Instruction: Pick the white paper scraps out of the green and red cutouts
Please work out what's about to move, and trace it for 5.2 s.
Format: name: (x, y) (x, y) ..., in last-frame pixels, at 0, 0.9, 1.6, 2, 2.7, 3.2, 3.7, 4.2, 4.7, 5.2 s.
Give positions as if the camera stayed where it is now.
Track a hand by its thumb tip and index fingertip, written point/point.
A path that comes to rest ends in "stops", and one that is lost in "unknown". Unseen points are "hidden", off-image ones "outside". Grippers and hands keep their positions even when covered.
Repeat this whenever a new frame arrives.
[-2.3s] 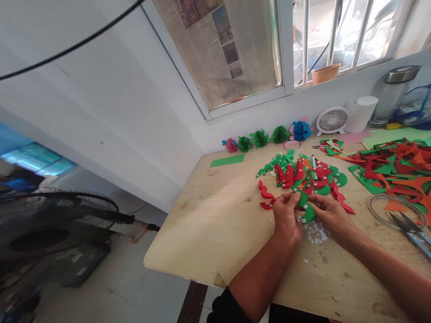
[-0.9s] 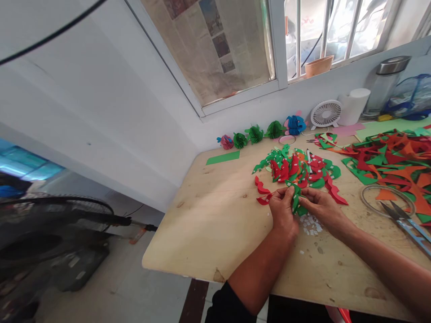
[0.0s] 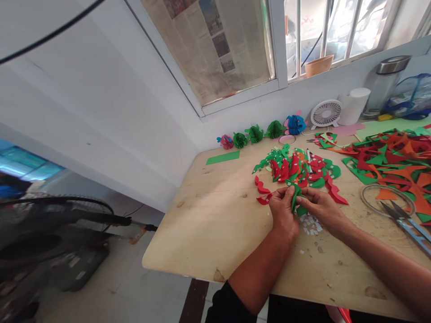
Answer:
right hand: (293, 200)/(293, 200) (296, 198)/(291, 199) (302, 189)/(296, 196) (304, 188)/(297, 192) (305, 187)/(295, 194) (302, 190)/(294, 195) (301, 192)/(295, 199) (300, 191)/(297, 200) stops

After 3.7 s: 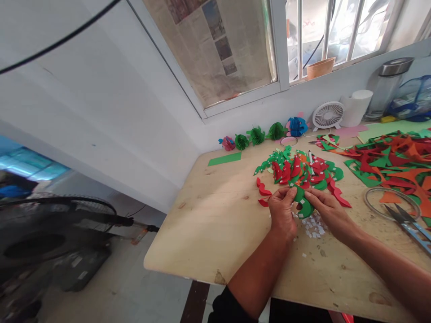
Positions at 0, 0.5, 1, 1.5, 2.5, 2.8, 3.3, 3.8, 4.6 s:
green paper cutout with white scraps: (302, 200) (301, 201) (301, 202) (301, 202) (302, 200) (304, 194) (310, 193) (308, 192) (305, 194)
left hand: (297, 187)/(293, 191) (297, 186)/(294, 193) (296, 187)/(294, 193) (296, 187)/(294, 193) (293, 186)/(292, 191) (293, 186)/(292, 187) (308, 196)/(307, 187) (299, 186)/(296, 188) (303, 191)/(303, 194)
right hand: (303, 194)/(297, 201) (302, 193)/(299, 202) (301, 195)/(293, 198) (299, 195)/(293, 198) (298, 198)/(297, 198) (306, 191)/(303, 194) (310, 191)/(308, 190) (309, 190)/(304, 193) (307, 191)/(300, 190)

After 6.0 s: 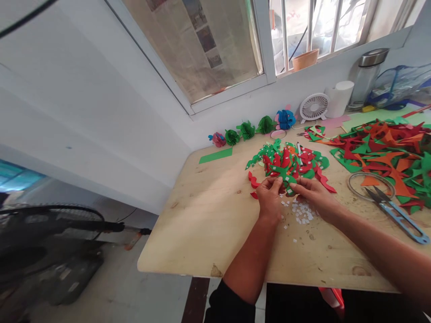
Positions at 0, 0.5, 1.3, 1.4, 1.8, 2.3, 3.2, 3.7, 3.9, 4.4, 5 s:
left hand: (283, 176)/(280, 182) (292, 179)/(291, 182) (297, 183)/(293, 180) (295, 181)/(293, 179) (289, 178)/(287, 180) (287, 178)/(286, 180) (290, 183)/(287, 171) stops
right hand: (288, 185)/(287, 189) (290, 184)/(293, 192) (292, 181)/(293, 188) (292, 182)/(293, 189) (287, 190)/(288, 192) (289, 190)/(290, 194) (298, 178)/(292, 187) stops

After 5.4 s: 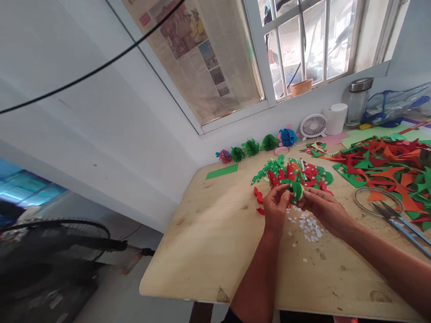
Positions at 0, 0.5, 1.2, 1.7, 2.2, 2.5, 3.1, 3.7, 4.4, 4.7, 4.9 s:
left hand: (290, 191)/(290, 188) (293, 191)/(295, 194) (298, 195)/(297, 193) (294, 192)/(296, 191) (286, 187)/(288, 188) (287, 188)/(289, 190) (285, 189)/(283, 191) (296, 196)/(296, 196) stops
right hand: (303, 193)/(297, 197) (305, 189)/(303, 195) (302, 194)/(298, 199) (299, 195)/(298, 199) (298, 197)/(297, 202) (295, 199)/(297, 205) (300, 195)/(300, 196) (298, 200)/(303, 206) (302, 201)/(305, 206) (302, 201)/(307, 207) (302, 201)/(303, 206)

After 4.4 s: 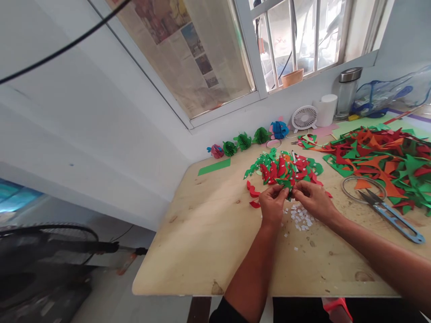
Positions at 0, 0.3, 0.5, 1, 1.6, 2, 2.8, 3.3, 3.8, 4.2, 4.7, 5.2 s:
left hand: (290, 188)/(287, 189) (292, 188)/(288, 190) (290, 188)/(288, 190) (292, 188)/(288, 190) (289, 188)/(287, 189) (290, 189)/(287, 190) (288, 189)/(287, 190) (288, 189)/(286, 189) (290, 189)/(288, 190) (285, 186)/(282, 187) (276, 183)/(272, 185) (289, 189)/(285, 189)
right hand: (293, 192)/(296, 198) (293, 192)/(298, 198) (293, 193)/(294, 198) (294, 194)/(293, 197) (291, 191)/(293, 197) (293, 193)/(296, 198) (291, 192)/(292, 197) (292, 193)/(291, 195) (293, 194)/(295, 197) (293, 193)/(293, 196) (292, 195)/(293, 204) (292, 186)/(290, 184)

